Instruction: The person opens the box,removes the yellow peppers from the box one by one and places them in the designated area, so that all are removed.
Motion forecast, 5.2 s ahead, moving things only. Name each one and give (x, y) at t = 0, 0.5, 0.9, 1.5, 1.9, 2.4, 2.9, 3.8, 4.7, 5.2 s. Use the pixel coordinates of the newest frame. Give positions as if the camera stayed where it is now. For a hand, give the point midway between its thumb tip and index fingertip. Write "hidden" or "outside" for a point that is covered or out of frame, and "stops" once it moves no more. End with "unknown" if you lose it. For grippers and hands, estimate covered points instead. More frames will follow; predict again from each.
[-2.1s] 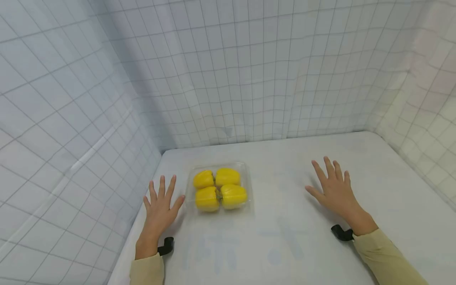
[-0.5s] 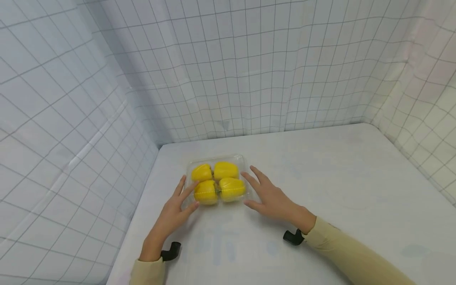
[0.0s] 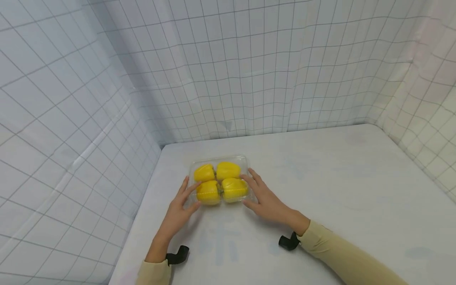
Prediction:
left hand: (194, 192) (193, 192) (193, 193) (192, 192) (189, 192) (186, 192) (186, 190) (182, 183) (177, 170) (175, 163)
right hand: (234, 188) (236, 187) (236, 188) (235, 188) (235, 187) (234, 188) (235, 185) (236, 178) (239, 164) (239, 159)

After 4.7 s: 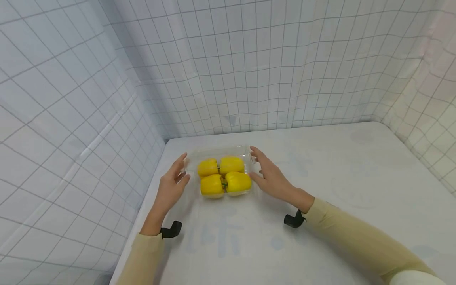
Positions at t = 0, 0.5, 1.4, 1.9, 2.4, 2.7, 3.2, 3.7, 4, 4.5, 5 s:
left hand: (181, 164) (179, 157) (181, 150) (184, 149) (186, 153) (189, 157) (188, 157) (183, 155) (180, 157) (180, 168) (185, 177)
right hand: (243, 160) (243, 155) (244, 145) (243, 144) (242, 147) (243, 148) (243, 149) (242, 149) (241, 153) (234, 167) (228, 179)

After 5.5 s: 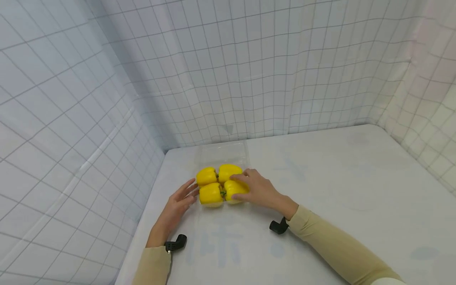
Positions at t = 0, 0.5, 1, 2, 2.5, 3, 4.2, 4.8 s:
yellow bell pepper: (237, 191) (236, 191) (237, 190) (236, 188) (240, 183) (248, 179) (277, 171) (278, 170)
right hand: (224, 188) (223, 189) (223, 188) (222, 186) (226, 180) (236, 175) (270, 164) (271, 164)

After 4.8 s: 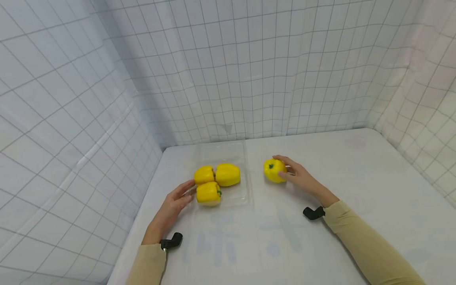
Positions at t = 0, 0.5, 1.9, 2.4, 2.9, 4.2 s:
right hand: (269, 165) (274, 164) (279, 164) (280, 157) (281, 151) (226, 162)

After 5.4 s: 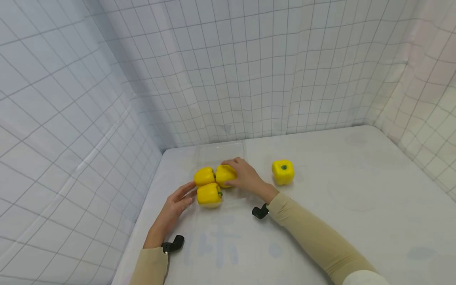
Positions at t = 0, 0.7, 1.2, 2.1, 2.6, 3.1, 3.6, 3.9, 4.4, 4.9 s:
yellow bell pepper: (227, 176) (227, 174) (227, 174) (235, 175) (242, 179) (251, 182) (260, 187) (267, 190) (276, 191) (283, 192)
right hand: (215, 174) (215, 174) (215, 174) (225, 174) (234, 177) (245, 181) (256, 187) (263, 190) (272, 191) (278, 192)

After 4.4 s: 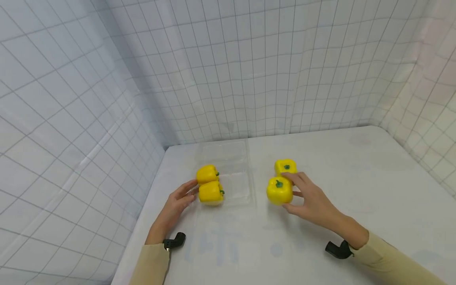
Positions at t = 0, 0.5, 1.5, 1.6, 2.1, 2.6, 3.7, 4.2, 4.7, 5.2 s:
yellow bell pepper: (279, 191) (286, 193) (290, 191) stops
right hand: (275, 191) (281, 192) (287, 190) (287, 190) (287, 190) (285, 191) (265, 180) (247, 182) (226, 189) (215, 186)

